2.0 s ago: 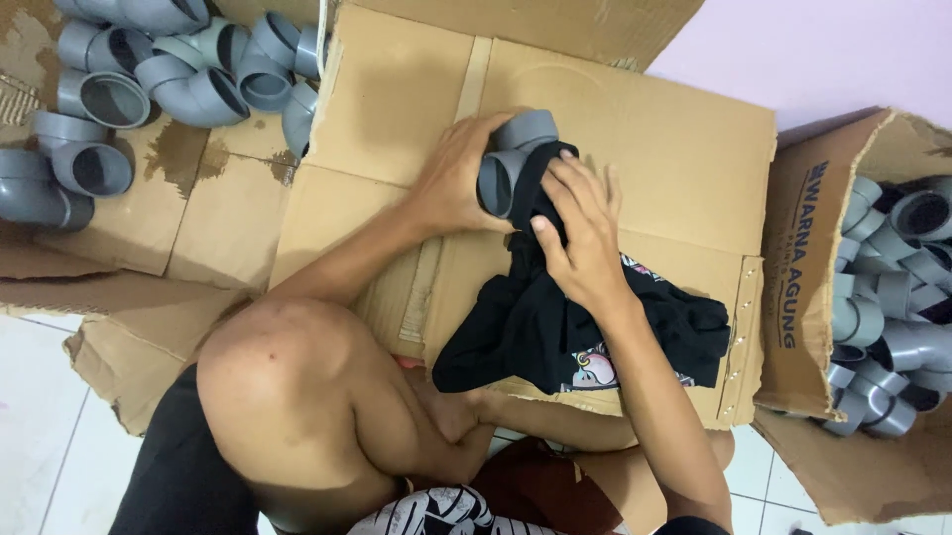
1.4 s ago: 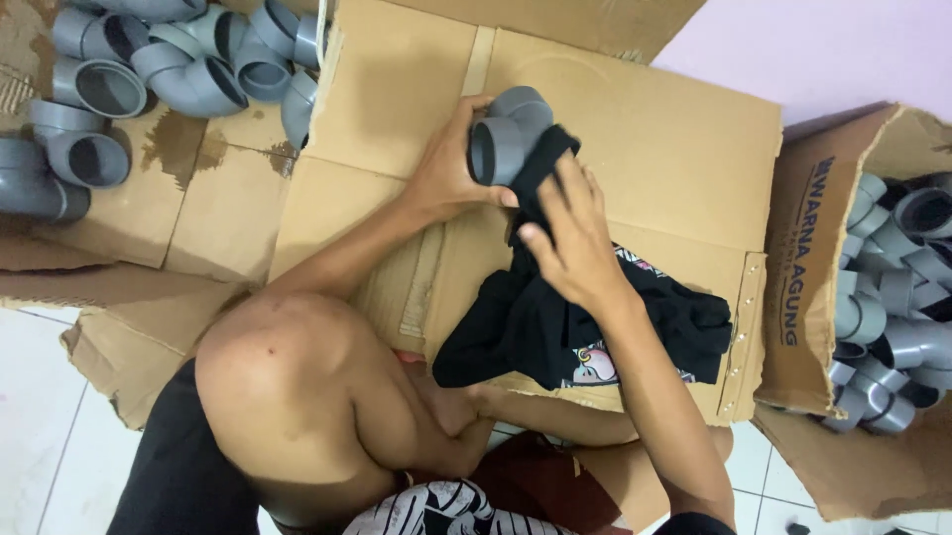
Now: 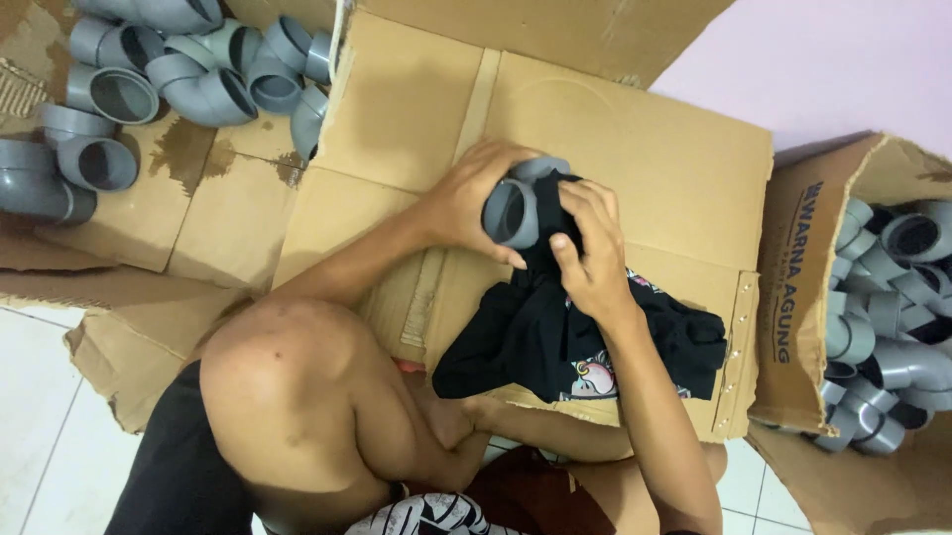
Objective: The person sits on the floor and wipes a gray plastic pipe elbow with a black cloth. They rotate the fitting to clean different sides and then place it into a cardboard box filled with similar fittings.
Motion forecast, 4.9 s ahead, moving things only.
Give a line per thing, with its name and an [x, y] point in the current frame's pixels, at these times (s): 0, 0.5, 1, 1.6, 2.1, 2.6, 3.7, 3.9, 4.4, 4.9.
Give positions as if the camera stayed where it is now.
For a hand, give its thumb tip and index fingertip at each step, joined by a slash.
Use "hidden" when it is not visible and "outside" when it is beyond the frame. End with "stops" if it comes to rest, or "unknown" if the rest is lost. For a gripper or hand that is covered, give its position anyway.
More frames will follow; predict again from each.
gray plastic pipe elbow: [521, 201] [519, 211] [527, 206] [526, 200] [525, 200] [524, 191] [515, 167] [539, 163] [516, 166] [514, 156]
left hand: [530, 274]/[544, 154] [525, 283]/[552, 155] [524, 280]/[545, 156] [527, 273]/[546, 150] [529, 272]/[547, 149] [530, 267]/[540, 142] [529, 244]/[521, 129] [534, 267]/[541, 145] [529, 241]/[517, 124] [521, 219]/[506, 126]
right hand: [555, 235]/[547, 192] [551, 225]/[548, 204] [572, 207]/[562, 164] [565, 214]/[563, 189] [574, 206]/[565, 192] [566, 211]/[563, 189] [532, 245]/[540, 196] [513, 260]/[513, 210] [537, 243]/[542, 195] [523, 257]/[524, 207]

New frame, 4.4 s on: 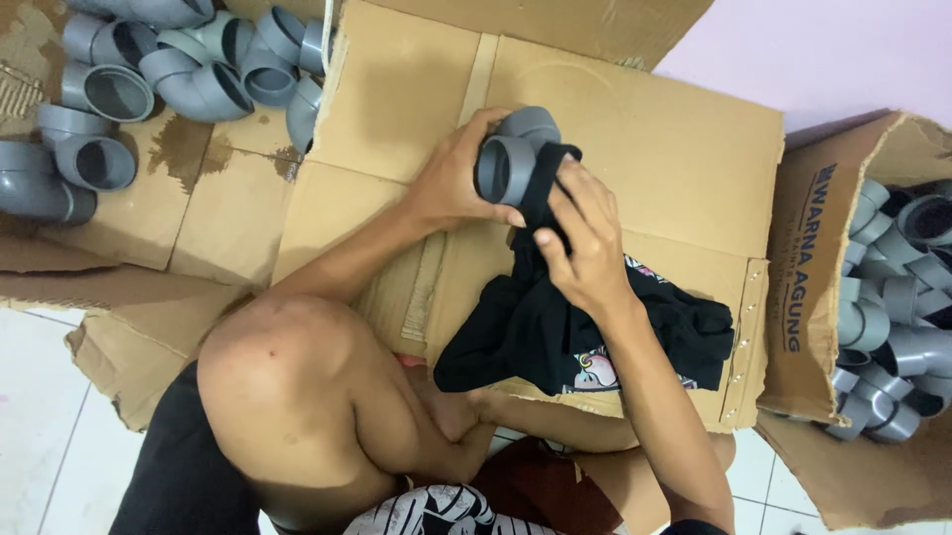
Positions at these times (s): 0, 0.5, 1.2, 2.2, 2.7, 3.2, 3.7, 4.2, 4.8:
gray plastic pipe elbow: [515, 153] [513, 143] [524, 190] [518, 171] [511, 146] [515, 171] [518, 185] [533, 166] [510, 171]
left hand: [529, 231]/[515, 110] [520, 208]/[504, 112] [527, 269]/[547, 138] [530, 256]/[537, 120] [522, 202]/[509, 105] [527, 254]/[531, 126] [520, 268]/[540, 137] [533, 223]/[528, 140] [525, 241]/[523, 147]
right hand: [537, 232]/[541, 183] [523, 247]/[523, 196] [588, 195]/[565, 185] [566, 208]/[552, 187] [546, 207]/[547, 156] [528, 223]/[543, 185] [521, 228]/[550, 188] [577, 191]/[573, 204] [534, 227]/[530, 189]

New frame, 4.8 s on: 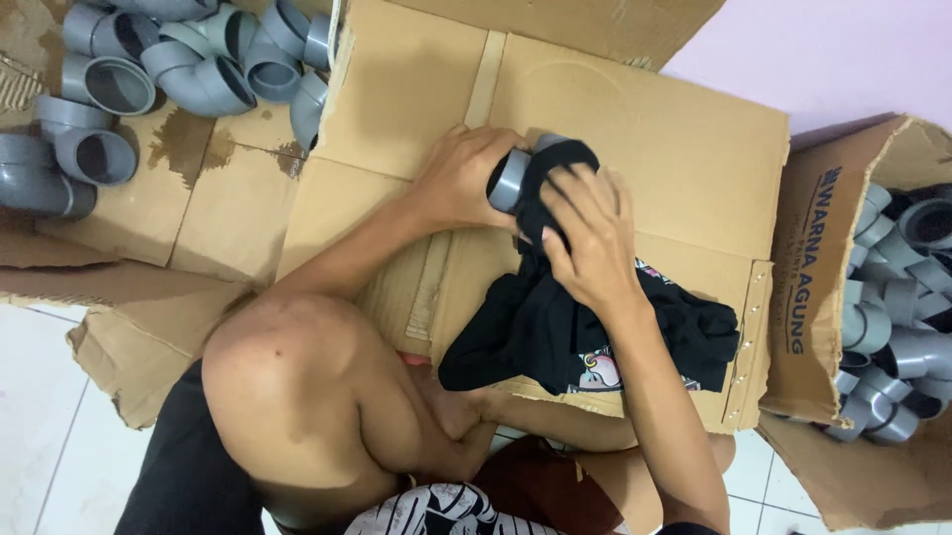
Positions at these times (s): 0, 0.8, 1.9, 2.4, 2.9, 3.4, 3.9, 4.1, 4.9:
gray plastic pipe elbow: [518, 171] [523, 179] [531, 177] [524, 175] [531, 173] [532, 175] [532, 162] [534, 164] [535, 140]
left hand: [531, 241]/[531, 147] [526, 247]/[532, 159] [522, 241]/[529, 155] [524, 242]/[525, 154] [530, 247]/[530, 154] [528, 251]/[528, 156] [525, 238]/[523, 147] [527, 243]/[526, 147] [532, 213]/[496, 150]
right hand: [542, 227]/[538, 189] [546, 207]/[560, 172] [560, 217]/[570, 189] [548, 217]/[560, 181] [574, 203]/[589, 163] [568, 202]/[586, 148] [551, 213]/[561, 176] [550, 212]/[563, 195] [521, 258]/[537, 225]

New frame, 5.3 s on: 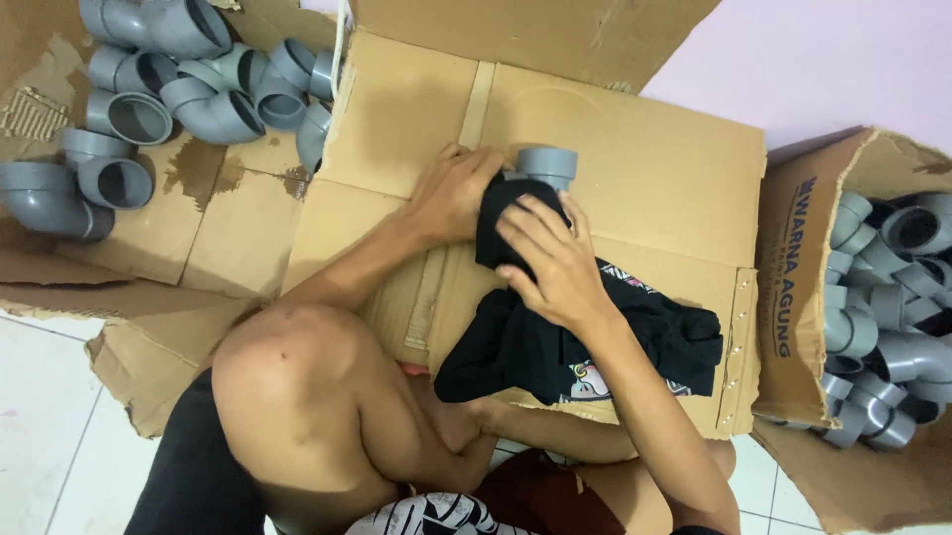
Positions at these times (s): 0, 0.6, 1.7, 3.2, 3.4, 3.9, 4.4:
gray plastic pipe elbow: [540, 168] [517, 162] [512, 188] [514, 211] [516, 219] [515, 218] [509, 180]
left hand: [520, 217]/[504, 170] [515, 233]/[481, 162] [517, 258]/[510, 173] [523, 272]/[524, 191] [524, 278]/[529, 202] [526, 271]/[530, 194] [524, 222]/[506, 168]
right hand: [498, 266]/[498, 223] [540, 227]/[550, 199] [528, 239]/[531, 197] [561, 200]/[567, 185] [563, 196]/[582, 223] [582, 188]/[580, 221] [549, 209]/[548, 178]

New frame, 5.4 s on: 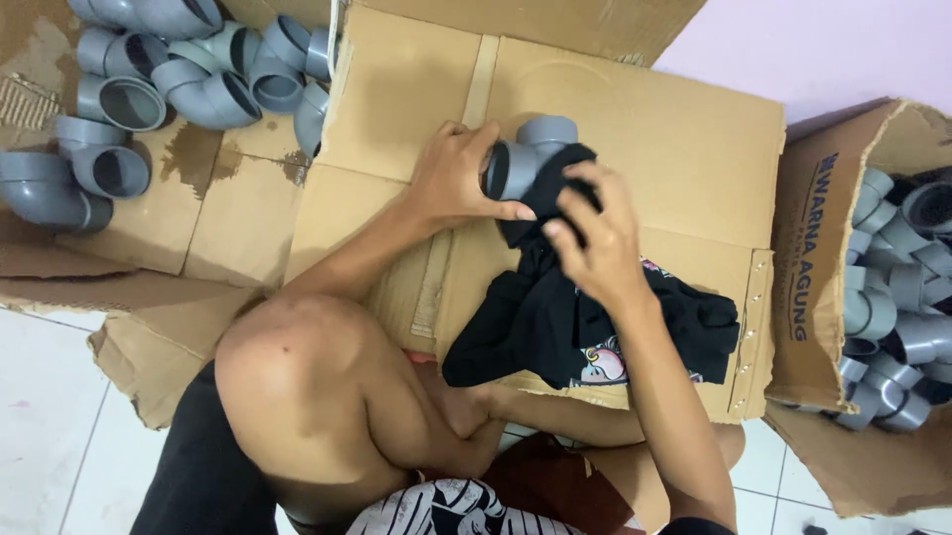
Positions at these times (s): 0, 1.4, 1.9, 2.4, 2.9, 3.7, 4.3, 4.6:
gray plastic pipe elbow: [527, 156] [514, 181] [521, 144] [519, 137] [525, 184] [527, 184] [524, 164] [521, 174]
left hand: [529, 221]/[498, 150] [529, 254]/[518, 159] [512, 160]/[486, 126] [501, 133]/[493, 159] [537, 257]/[524, 172] [538, 254]/[525, 168] [532, 241]/[518, 151] [533, 248]/[522, 155]
right hand: [547, 223]/[556, 205] [536, 216]/[542, 179] [532, 229]/[543, 159] [502, 249]/[505, 183] [549, 211]/[552, 181] [555, 209]/[556, 186] [544, 228]/[549, 193] [543, 221]/[553, 180]

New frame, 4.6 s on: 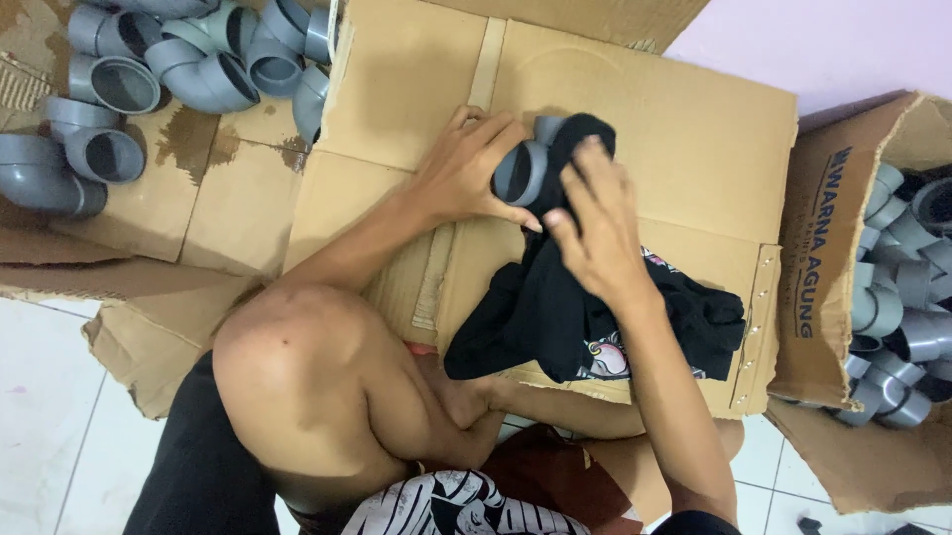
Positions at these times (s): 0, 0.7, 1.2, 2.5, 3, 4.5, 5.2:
gray plastic pipe elbow: [528, 162] [530, 162] [541, 149] [527, 141] [527, 165] [536, 205] [526, 188]
left hand: [539, 238]/[530, 142] [538, 233]/[531, 142] [540, 220]/[525, 130] [528, 168]/[508, 136] [536, 230]/[522, 148] [539, 264]/[548, 184] [542, 253]/[537, 159]
right hand: [549, 211]/[561, 168] [550, 204]/[562, 174] [575, 192]/[586, 160] [534, 231]/[545, 176] [550, 219]/[572, 160] [592, 175]/[602, 212] [570, 209]/[559, 182]

